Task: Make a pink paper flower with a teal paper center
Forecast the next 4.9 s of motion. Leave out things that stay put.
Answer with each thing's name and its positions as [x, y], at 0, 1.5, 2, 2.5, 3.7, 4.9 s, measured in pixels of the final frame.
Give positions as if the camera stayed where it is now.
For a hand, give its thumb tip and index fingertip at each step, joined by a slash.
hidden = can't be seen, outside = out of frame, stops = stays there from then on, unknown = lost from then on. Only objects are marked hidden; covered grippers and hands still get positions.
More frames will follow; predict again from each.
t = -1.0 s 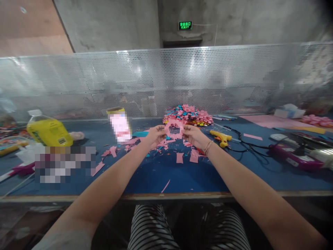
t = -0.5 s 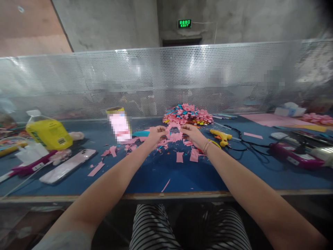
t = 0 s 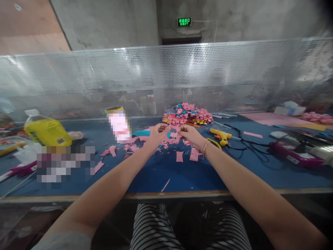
yellow hot glue gun: [222, 135] [216, 131] [224, 127] [233, 130] [239, 132] [239, 132]
red and yellow handled scissors: [209, 143] [209, 143] [209, 143] [209, 143] [208, 133] [191, 126]
left hand: [171, 128]/[168, 128] [167, 127]/[166, 128] [167, 127]/[167, 128] [169, 128]/[168, 130] [165, 128]/[164, 127] [178, 137]/[177, 129]
right hand: [177, 133]/[179, 131] [203, 133]/[208, 135] [222, 131]/[226, 131] [228, 125]/[228, 126] [206, 134]/[209, 132] [188, 131]/[193, 122]

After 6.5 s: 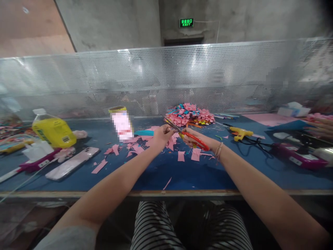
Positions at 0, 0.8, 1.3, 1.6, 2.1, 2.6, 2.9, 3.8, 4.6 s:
pink paper flower ring: [171, 135] [150, 142] [168, 141] [175, 138] [179, 139] [179, 139] [177, 138] [170, 132] [172, 133]
red and yellow handled scissors: [186, 135] [219, 112] [199, 122] [193, 129] [189, 131] [189, 129] [188, 128] [189, 132] [189, 133]
left hand: [175, 131]/[174, 132] [149, 132]/[150, 131] [165, 139]/[167, 137] [171, 133]/[171, 131] [177, 133]/[174, 129] [179, 134]/[175, 129] [180, 132]/[176, 132] [169, 124]/[167, 125] [172, 127]/[169, 128]
right hand: [184, 137]/[183, 137] [217, 107]/[215, 117] [194, 124]/[199, 124] [185, 133]/[192, 128] [181, 134]/[187, 129] [180, 134]/[189, 128] [180, 133]/[188, 127] [185, 137]/[189, 135] [184, 139]/[188, 137]

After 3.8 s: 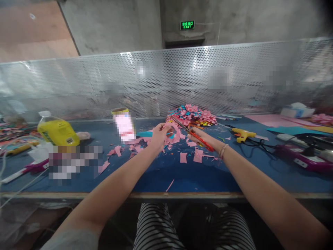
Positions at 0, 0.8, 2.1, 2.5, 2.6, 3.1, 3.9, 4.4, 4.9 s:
pink paper flower ring: [172, 133] [174, 135] [174, 135] [174, 135] [174, 134] [175, 136] [178, 142] [179, 132] [173, 128]
red and yellow handled scissors: [191, 133] [191, 135] [190, 135] [189, 135] [189, 135] [194, 130] [188, 132] [195, 127] [192, 130]
left hand: [171, 126]/[169, 126] [174, 129]/[171, 130] [173, 128]/[172, 129] [174, 128]/[172, 129] [173, 128]/[171, 129] [176, 129]/[174, 130] [183, 139]/[177, 136] [180, 132]/[178, 128] [178, 132]/[174, 132]
right hand: [187, 139]/[191, 137] [186, 141]/[190, 139] [186, 140]/[190, 139] [185, 141]/[190, 140] [185, 141]/[190, 141] [189, 134]/[195, 133] [184, 139]/[188, 132] [185, 131]/[193, 128] [183, 134]/[191, 130]

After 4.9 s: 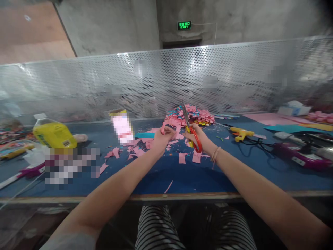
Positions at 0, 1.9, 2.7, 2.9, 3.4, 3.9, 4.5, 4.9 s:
pink paper flower ring: [171, 128] [167, 127] [181, 141] [181, 140] [180, 135] [178, 135] [169, 132] [169, 132]
red and yellow handled scissors: [190, 130] [185, 134] [192, 130] [191, 130] [191, 128] [189, 130] [187, 135] [185, 137]
left hand: [177, 132]/[172, 133] [174, 129]/[169, 129] [179, 141]/[178, 133] [178, 136]/[176, 131] [181, 138]/[184, 136] [181, 137]/[177, 137] [171, 129]/[164, 131] [171, 128]/[164, 131]
right hand: [181, 134]/[189, 130] [179, 135]/[185, 137] [185, 137]/[190, 130] [187, 137]/[191, 129] [183, 133]/[191, 127] [180, 135]/[188, 129] [182, 140]/[188, 135] [181, 141]/[186, 139]

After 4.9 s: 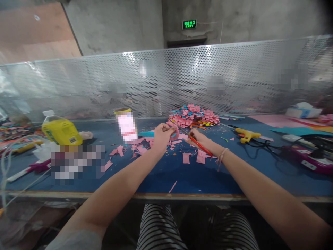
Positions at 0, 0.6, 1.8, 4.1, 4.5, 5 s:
pink paper flower ring: [173, 131] [174, 130] [170, 131] [183, 128] [180, 130] [177, 133]
red and yellow handled scissors: [190, 137] [190, 138] [186, 139] hidden [195, 130] [191, 133]
left hand: [176, 127]/[168, 130] [177, 128]/[170, 131] [175, 130]/[168, 132] [184, 134]/[181, 132] [182, 132]/[181, 132] [184, 135]/[182, 132]

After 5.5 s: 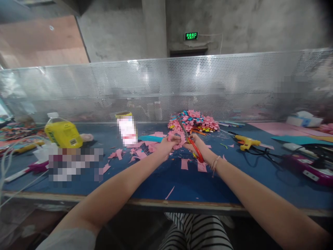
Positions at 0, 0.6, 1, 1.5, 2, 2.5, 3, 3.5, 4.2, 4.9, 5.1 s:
pink paper flower ring: [176, 139] [180, 141] [178, 135] [166, 130] [169, 131] [169, 131] [168, 129] [174, 134] [178, 138] [168, 130] [168, 130]
red and yellow handled scissors: [189, 139] [195, 135] [195, 134] [188, 140] [185, 140] [185, 140] [185, 140] [192, 136] [193, 135] [188, 138] [187, 139]
left hand: [181, 141]/[180, 139] [183, 138]/[183, 137] [185, 140]/[182, 137] [174, 132]/[171, 130] [176, 133]/[173, 132] [176, 132]/[173, 131] [176, 132]/[172, 131] [181, 139]/[176, 134] [185, 141]/[180, 134] [176, 133]/[170, 132] [176, 133]/[169, 132]
right hand: [182, 145]/[189, 140] [185, 139]/[194, 135] [185, 138]/[193, 134] [182, 142]/[188, 142] [180, 143]/[185, 143] [179, 143]/[185, 143] [179, 143]/[186, 143] [186, 137]/[191, 138] [185, 137]/[193, 133] [183, 140]/[189, 140] [181, 141]/[187, 142]

